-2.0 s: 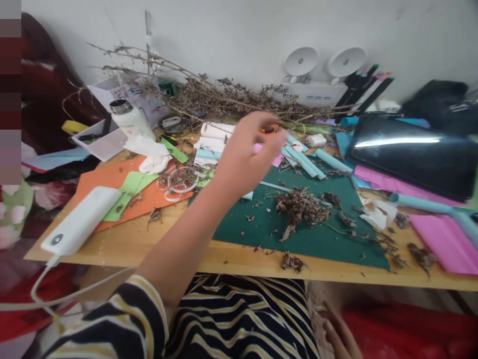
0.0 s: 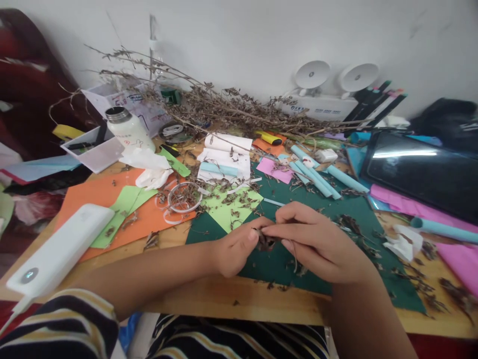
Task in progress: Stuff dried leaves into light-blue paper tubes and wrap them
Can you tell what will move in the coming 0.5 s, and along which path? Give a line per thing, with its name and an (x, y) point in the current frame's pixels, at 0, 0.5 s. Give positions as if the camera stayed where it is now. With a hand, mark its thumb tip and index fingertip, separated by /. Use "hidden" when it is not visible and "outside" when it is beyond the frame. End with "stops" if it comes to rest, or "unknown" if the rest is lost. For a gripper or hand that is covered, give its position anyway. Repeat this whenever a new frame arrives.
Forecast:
left hand: (258, 234)/(273, 243) (266, 242)/(266, 223)
right hand: (284, 239)/(261, 234) (277, 234)/(276, 240)

